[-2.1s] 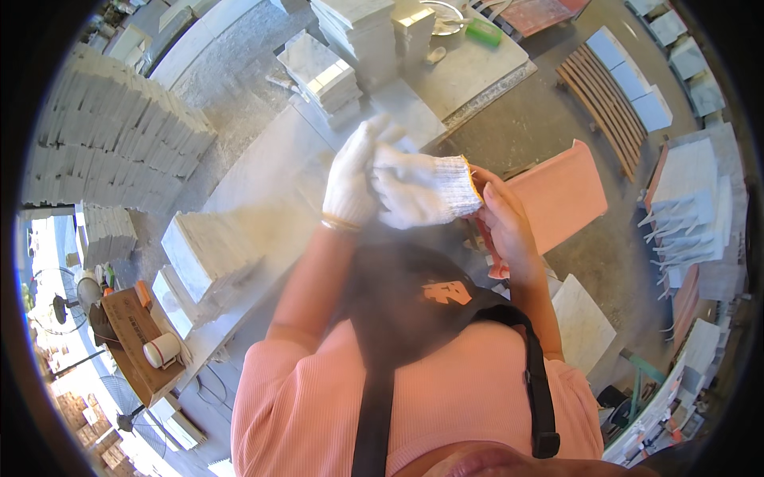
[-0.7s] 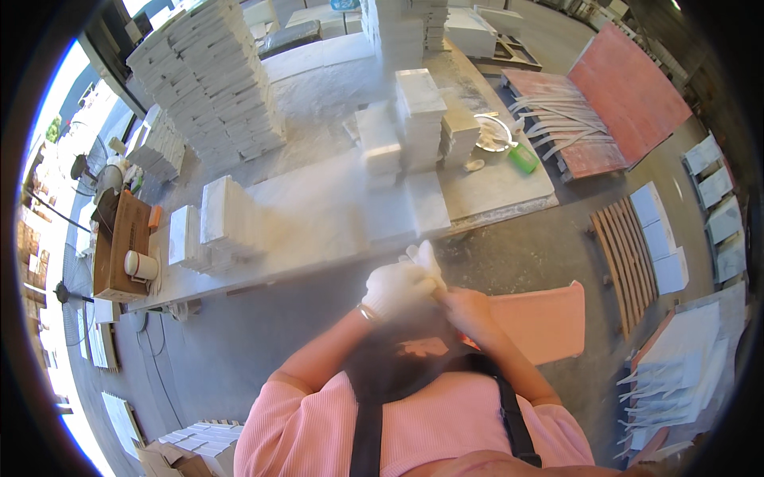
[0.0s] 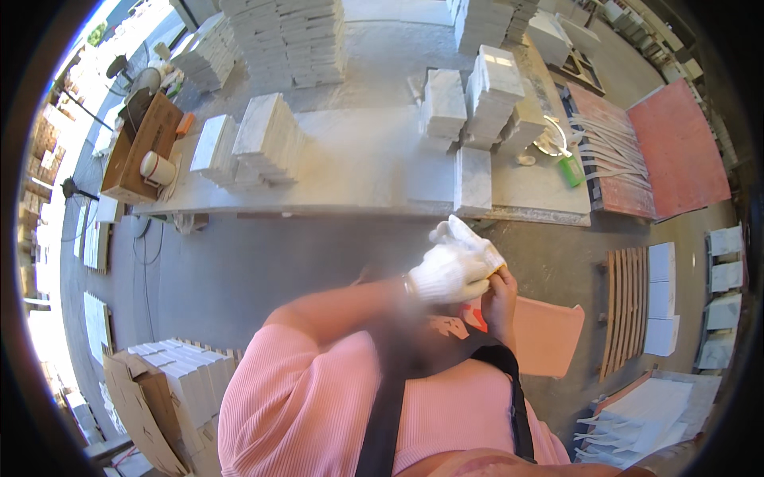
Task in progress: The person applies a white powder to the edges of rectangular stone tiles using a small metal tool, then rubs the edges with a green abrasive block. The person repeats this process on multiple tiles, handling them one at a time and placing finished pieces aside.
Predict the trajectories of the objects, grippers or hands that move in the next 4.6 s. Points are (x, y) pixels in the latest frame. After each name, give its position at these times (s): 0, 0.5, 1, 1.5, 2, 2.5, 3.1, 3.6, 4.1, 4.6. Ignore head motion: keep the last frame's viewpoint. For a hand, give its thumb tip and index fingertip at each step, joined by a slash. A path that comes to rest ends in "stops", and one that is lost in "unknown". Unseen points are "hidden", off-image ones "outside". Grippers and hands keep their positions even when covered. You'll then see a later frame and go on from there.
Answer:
left hand: (487, 279)/(485, 275) (504, 295)/(496, 289) (496, 296)/(482, 291) (484, 281)/(474, 265) (496, 296)/(488, 288) (511, 282)/(499, 262) (546, 262)/(538, 243) (536, 233)/(525, 221) (573, 202)/(561, 202) (586, 240)/(577, 226)
right hand: (488, 273)/(482, 258) (502, 237)/(484, 217) (476, 221)/(474, 212) (452, 264)/(456, 259) (433, 241)/(424, 243) (544, 203)/(520, 184) (539, 178)/(536, 176) (504, 200)/(510, 181) (494, 190)/(486, 163) (542, 133)/(551, 111)

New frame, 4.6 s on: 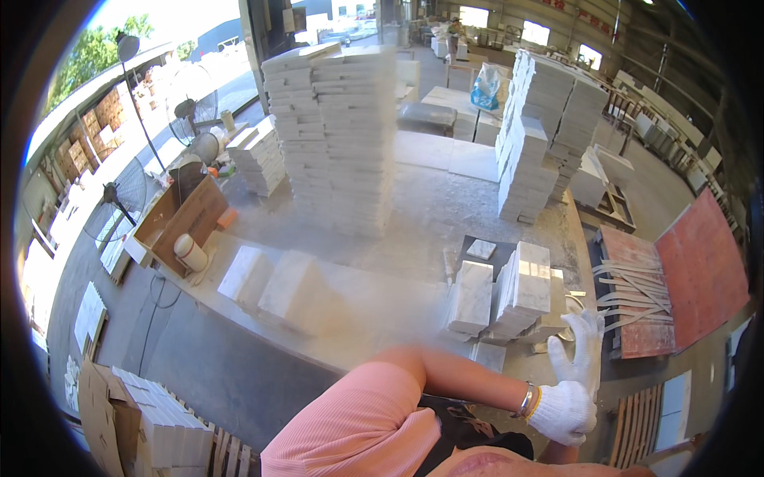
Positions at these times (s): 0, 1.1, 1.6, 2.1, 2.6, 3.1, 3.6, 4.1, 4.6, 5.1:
left hand: (574, 441)/(570, 427) (559, 418)/(548, 408) (555, 434)/(548, 421) (592, 401)/(576, 396) (603, 391)/(593, 375) (596, 386)/(593, 376) (608, 390)/(599, 384) (602, 402)/(595, 388) (593, 379)/(576, 374) (582, 394)/(568, 380)
right hand: (558, 341)/(572, 319) (658, 352)/(652, 306) (645, 386)/(635, 307) (614, 334)/(620, 331) (609, 335)/(639, 313) (597, 334)/(609, 316) (595, 315)/(608, 289) (591, 312)/(605, 286) (656, 331)/(640, 291) (669, 348)/(667, 296)

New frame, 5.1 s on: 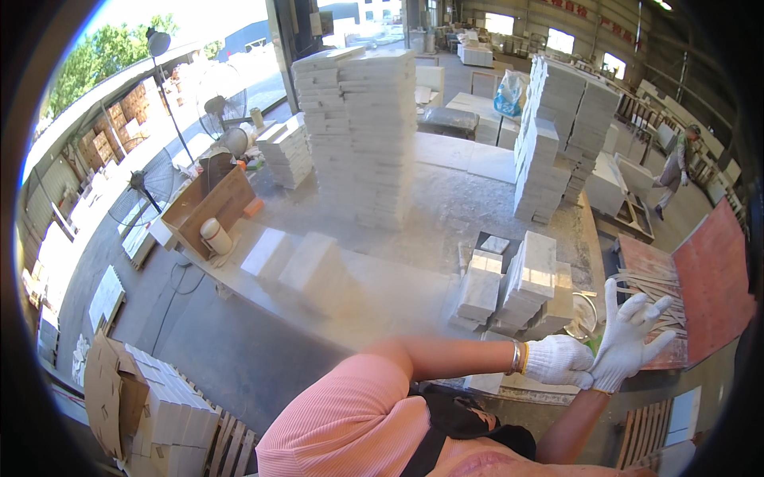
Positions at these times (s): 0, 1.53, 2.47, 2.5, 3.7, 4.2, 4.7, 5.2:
rectangular white marble tile: (562, 287) (558, 281) (547, 362) (547, 364) (540, 374) (535, 363) (528, 359) (539, 365)
left hand: (585, 385)/(572, 371) (448, 352)/(447, 351) (532, 355)/(538, 357) (535, 355)/(540, 357) (527, 357)/(532, 366) (503, 367)/(510, 371) (517, 358)/(525, 357) (525, 364)/(534, 362)
right hand: (673, 338)/(670, 283) (546, 306)/(570, 280) (561, 372)/(565, 360) (560, 376)/(562, 364) (550, 389)/(546, 380) (545, 375)/(541, 370) (534, 390)/(535, 375) (534, 398)/(545, 385)

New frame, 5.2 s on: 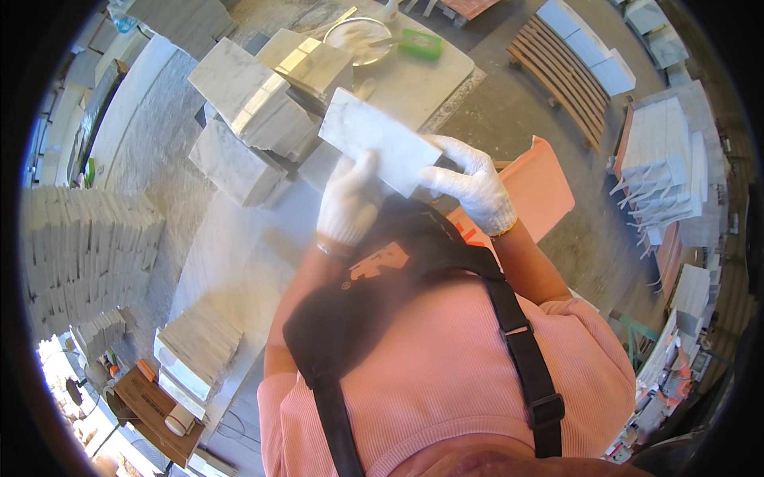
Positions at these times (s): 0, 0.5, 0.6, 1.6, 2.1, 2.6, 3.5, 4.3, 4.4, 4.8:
rectangular white marble tile: (378, 141) (381, 148) (383, 152) (384, 138) (401, 89) (402, 76) (390, 81) stops
left hand: (366, 153)/(373, 134) (372, 162)/(381, 146) (375, 169)/(384, 156) (359, 172)/(355, 159) (398, 111)/(386, 91) (405, 83)/(382, 71) (388, 79)/(375, 89) (380, 80)/(370, 86) (380, 83)/(372, 88) (383, 86)/(380, 84)
right hand: (422, 173)/(413, 142) (429, 167)/(415, 144) (435, 157)/(419, 139) (434, 130)/(415, 113) (429, 78)/(410, 73) (414, 38)/(408, 33) (392, 47)/(383, 46) (397, 30)/(387, 34) stops

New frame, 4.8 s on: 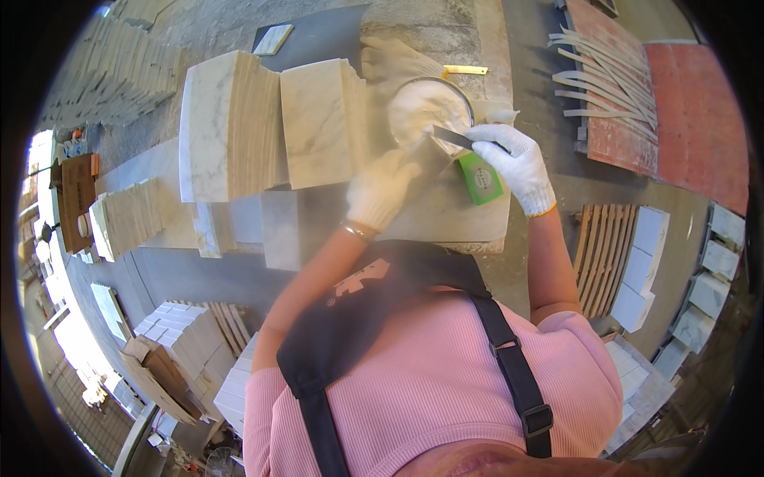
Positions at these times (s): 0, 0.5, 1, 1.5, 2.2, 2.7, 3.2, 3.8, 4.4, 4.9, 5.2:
rectangular white marble tile: (420, 171) (419, 170) (419, 172) (419, 172) (422, 175) (423, 174) (427, 171) (434, 174) stops
small flat metal blade tool: (454, 137) (453, 130) (452, 134) (448, 136) (451, 142) (463, 142) (469, 148) stops
small white squeeze bottle: (501, 116) (501, 116) (501, 116) (501, 116) (501, 116) (501, 116) (501, 116) (502, 126) (486, 147) stops
left hand: (410, 175)/(412, 169) (414, 167)/(405, 164) (417, 167)/(406, 160) (416, 167)/(406, 160) (416, 166)/(409, 163) (415, 168)/(411, 162) (415, 169)/(412, 162) (425, 170)/(420, 162) stops
right hand: (479, 145)/(472, 135) (480, 140)/(473, 129) (474, 142)/(466, 132) (476, 144)/(466, 134) (478, 149)/(470, 140) (481, 145)/(473, 139) (507, 138)/(514, 130) (496, 142)/(497, 117) (481, 163)/(478, 142) stops

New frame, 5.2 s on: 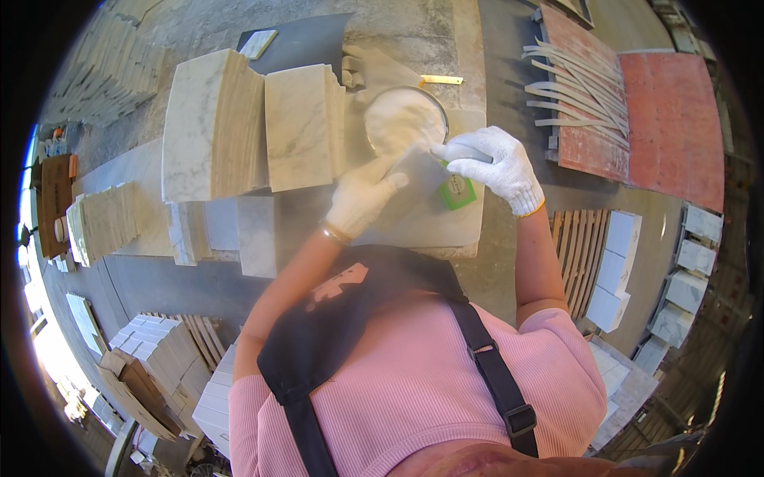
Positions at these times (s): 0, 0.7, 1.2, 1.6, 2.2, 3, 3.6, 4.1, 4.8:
rectangular white marble tile: (413, 180) (408, 178) (404, 181) (401, 181) (398, 181) (398, 181) (402, 187) (415, 181) (413, 192)
small flat metal blade tool: (444, 155) (444, 155) (444, 155) (437, 153) (423, 137) (429, 144) (431, 146) (440, 151) (440, 151)
small white squeeze bottle: (461, 153) (476, 122) (465, 128) stops
left hand: (403, 177)/(396, 166) (396, 173)/(394, 174) (390, 159)/(395, 158) (392, 176)/(386, 168) (389, 175)/(384, 169) (389, 174)/(384, 167) (389, 165)/(395, 170) (401, 171)/(399, 158) (404, 186)/(398, 171)
right hand: (456, 167)/(452, 149) (470, 131)/(474, 112) (469, 136)/(472, 121) (445, 159)/(448, 148) (439, 140)/(437, 131) (451, 150)/(446, 137) (439, 155)/(438, 144) (476, 144)/(491, 129) (471, 143)/(488, 121)

